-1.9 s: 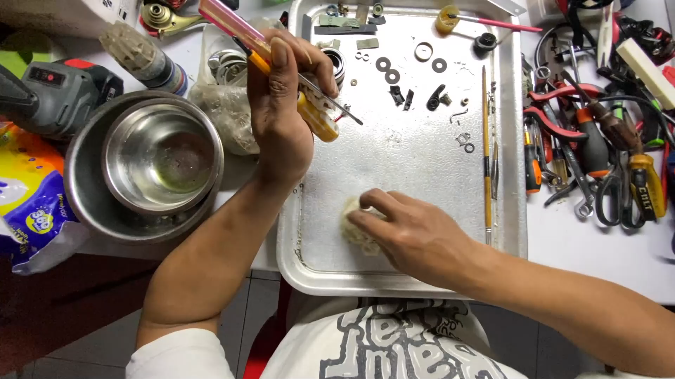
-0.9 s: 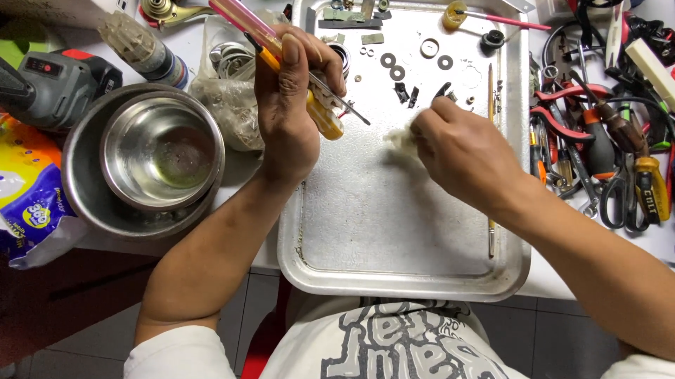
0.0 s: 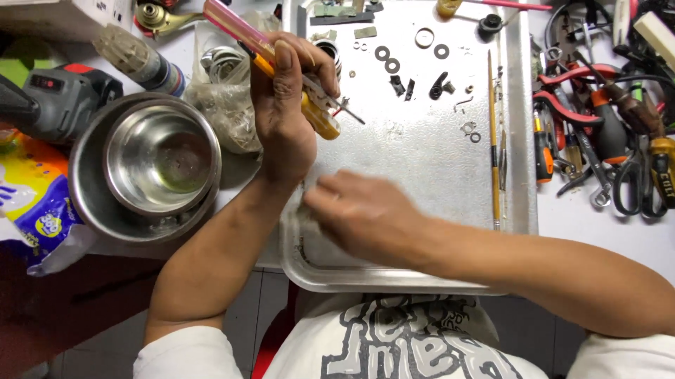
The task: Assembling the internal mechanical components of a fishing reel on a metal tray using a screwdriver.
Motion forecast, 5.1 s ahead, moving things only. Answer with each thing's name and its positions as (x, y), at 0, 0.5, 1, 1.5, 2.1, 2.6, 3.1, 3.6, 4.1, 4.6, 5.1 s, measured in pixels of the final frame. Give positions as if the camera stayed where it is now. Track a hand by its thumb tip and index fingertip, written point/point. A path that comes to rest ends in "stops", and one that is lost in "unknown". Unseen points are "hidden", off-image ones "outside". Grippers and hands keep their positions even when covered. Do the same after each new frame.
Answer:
crumpled cream rag: (307, 219) (452, 230) (394, 241) (325, 255) (423, 170) (426, 195) (561, 157) (577, 159) stops
small white rag: (319, 98) (322, 98) (344, 111) (327, 102) (325, 102) (348, 111) (370, 122) (380, 123) (413, 111) (639, 67) (568, 89)
red-handled screwdriver: (259, 45) (270, 53) (297, 64) (270, 50) (261, 46) (305, 51) (339, 59) (348, 69) (366, 85) (354, 61) (366, 72)
yellow-handled screwdriver: (304, 102) (307, 104) (331, 116) (313, 108) (306, 105) (332, 114) (351, 124) (363, 133) (375, 138) (369, 122) (370, 127)
left hand: (287, 50)/(314, 73) (289, 52)/(313, 74) (320, 67)/(338, 81) (299, 56)/(318, 75) (288, 51)/(313, 70) (316, 51)/(342, 76) (350, 58)/(372, 85) (356, 72)/(377, 102) (369, 87)/(388, 117) (363, 75)/(402, 82) (376, 83)/(404, 91)
right hand: (318, 216)/(317, 203) (466, 231)/(463, 222) (356, 283)/(369, 271) (327, 257)/(323, 245) (431, 162)/(417, 142) (432, 180)/(420, 171) (568, 129)/(577, 128) (425, 168)/(435, 154) (408, 135)/(400, 137) (633, 81)/(638, 98) (613, 71)/(642, 47)

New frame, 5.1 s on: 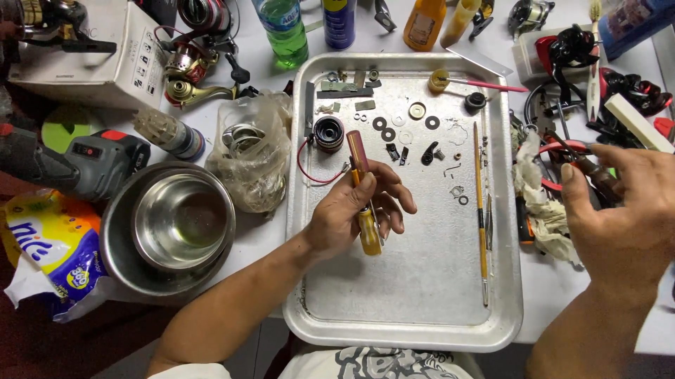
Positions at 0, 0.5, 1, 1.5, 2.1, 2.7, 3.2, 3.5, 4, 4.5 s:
red-handled screwdriver: (362, 168) (370, 160) (372, 166) (359, 173) (401, 207) (433, 199) (434, 221) (438, 212) (370, 213) (328, 187)
yellow-handled screwdriver: (365, 214) (364, 211) (369, 217) (370, 225) (394, 246) (348, 215) (336, 220) (367, 208) (325, 225) (295, 219)
left hand: (370, 179)/(394, 184) (380, 172)/(398, 182) (376, 170)/(388, 196) (362, 180)/(373, 207) (411, 219)/(449, 212) (368, 164)/(386, 164) (362, 192)/(368, 192) (367, 229)/(365, 212) (366, 201)/(376, 199) (312, 175)/(324, 169)
right hand: (575, 165)/(597, 148) (541, 165)/(553, 174) (458, 212)/(455, 205) (384, 283)/(384, 252) (401, 254)/(401, 244) (417, 235)/(416, 228) (418, 231)/(423, 227) (423, 226)/(420, 223) (399, 247)/(387, 245) (337, 343)/(306, 310)

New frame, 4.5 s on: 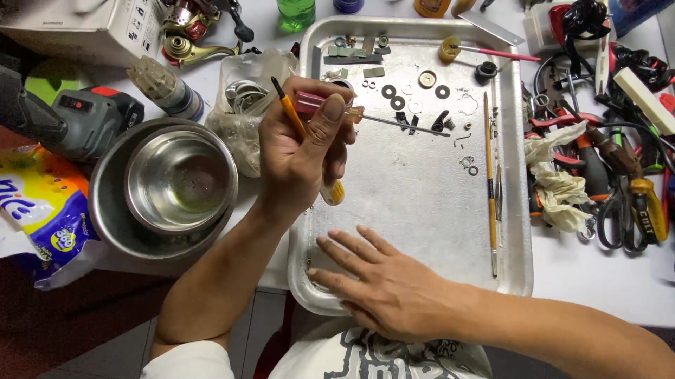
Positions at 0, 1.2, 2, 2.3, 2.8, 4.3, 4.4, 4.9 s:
red-handled screwdriver: (354, 114) (405, 215) (366, 250) stops
yellow-handled screwdriver: (313, 156) (350, 181) (340, 226) (328, 235) (316, 246) (359, 244) stops
flat black reel part: (413, 124) (413, 124) (413, 124) (413, 124) hidden (402, 157) (408, 170) (418, 175)
left hand: (336, 103)/(346, 103) (375, 123)/(380, 135) (358, 169)/(359, 153) (345, 176)/(360, 156) (340, 190)/(346, 177) (403, 147)/(400, 169) (413, 157)/(414, 183) (418, 184)/(423, 189)
right hand: (345, 307)/(312, 273) (407, 198)/(409, 192) (394, 208)/(405, 204) (416, 127)/(425, 119) (398, 122)/(415, 113) (413, 161)/(409, 148) (416, 175)/(413, 163) (428, 186)/(416, 176)

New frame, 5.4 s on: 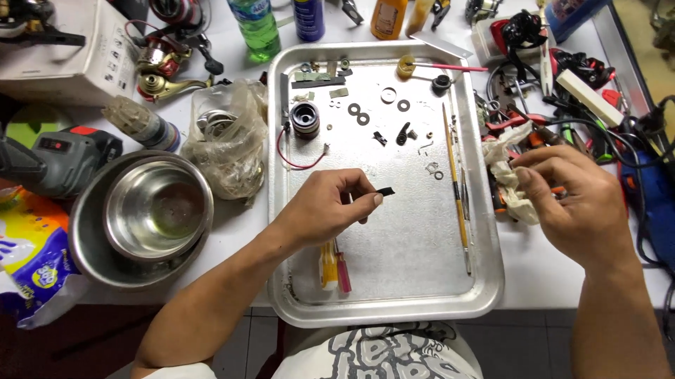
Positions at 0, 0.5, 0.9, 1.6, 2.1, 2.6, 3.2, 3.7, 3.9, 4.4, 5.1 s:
crumpled cream rag: (516, 196) (520, 193) (545, 210) (386, 208) (386, 213) (400, 200) (405, 204) (403, 211) (399, 224) (406, 209) (411, 215)
flat black reel part: (385, 192) (385, 187) (394, 193) (372, 177) (377, 192) (377, 193) (381, 204) (383, 204) (387, 209) (386, 199) (390, 204)
left hand: (381, 200)/(374, 209) (382, 194)/(373, 205) (390, 203)/(386, 207) (366, 187)/(363, 196) (380, 200)/(374, 213) (373, 203)/(366, 218) (382, 217)/(373, 220) (383, 206)/(377, 226) (386, 215)/(377, 239) (386, 207)/(380, 228) (390, 207)/(380, 236)
right hand: (520, 170)/(523, 186) (523, 195)/(536, 182) (559, 209)/(573, 194) (387, 202)/(388, 201) (389, 196)/(388, 192) (399, 186)/(404, 178) (390, 202)/(386, 204) (396, 214)/(393, 203) (398, 221)/(394, 213) (397, 208)/(389, 202) (393, 222)/(390, 219)

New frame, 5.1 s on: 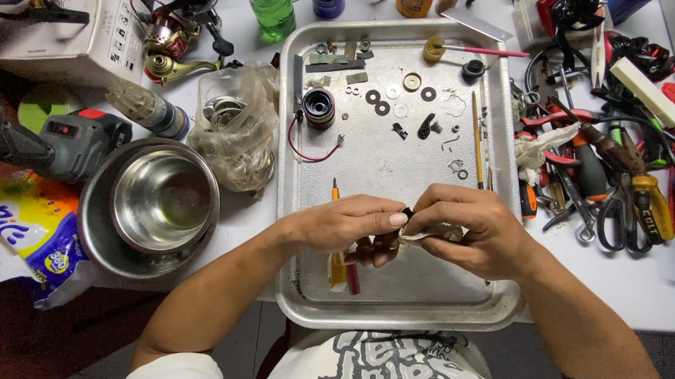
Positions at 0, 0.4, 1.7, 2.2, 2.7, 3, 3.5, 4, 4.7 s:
crumpled cream rag: (430, 233) (432, 215) (405, 220) (436, 232) (430, 220) (424, 226) (421, 228) (437, 213) (428, 200)
flat black reel part: (407, 213) (400, 213) (395, 209) (392, 203) (394, 206) (391, 206) (392, 200) (376, 248) (378, 238)
left hand: (406, 217)/(394, 246) (400, 215)/(384, 239) (401, 193)/(403, 240) (394, 186)/(376, 233) (392, 187)/(381, 215) (393, 185)/(380, 216) (389, 185)/(383, 215) (390, 233)/(379, 234) (356, 177)/(342, 188)
right hand: (409, 233)/(406, 231) (428, 206)/(428, 193) (404, 217)/(397, 223) (439, 221)/(435, 213) (419, 212)/(417, 200) (401, 216)/(393, 209) (401, 222)/(406, 212) (411, 166)/(416, 155) (400, 145)/(412, 137)

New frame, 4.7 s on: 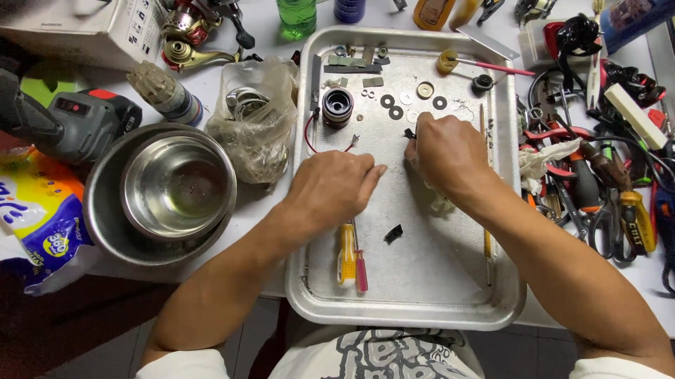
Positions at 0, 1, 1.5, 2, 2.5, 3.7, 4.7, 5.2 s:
crumpled cream rag: (440, 201) (444, 208) (446, 212) (421, 218) (422, 245) (419, 229) (418, 220) (419, 219)
notched black reel part: (410, 134) (394, 188) (397, 191) (411, 196) (418, 208) hidden (422, 191) (423, 191)
left hand: (381, 173)/(362, 184) (379, 196)/(380, 185) (390, 196)/(385, 188) (409, 199)/(408, 190) (413, 210)/(417, 203) (414, 196)/(414, 195) (426, 206)/(426, 180) (419, 206)/(422, 187)
right hand: (417, 147)/(428, 140) (414, 200)/(417, 195) (428, 200)/(427, 185) (427, 206)/(423, 185) (426, 213)/(422, 221) (421, 208)/(420, 200) (429, 195)/(430, 187) (428, 192)/(426, 183)

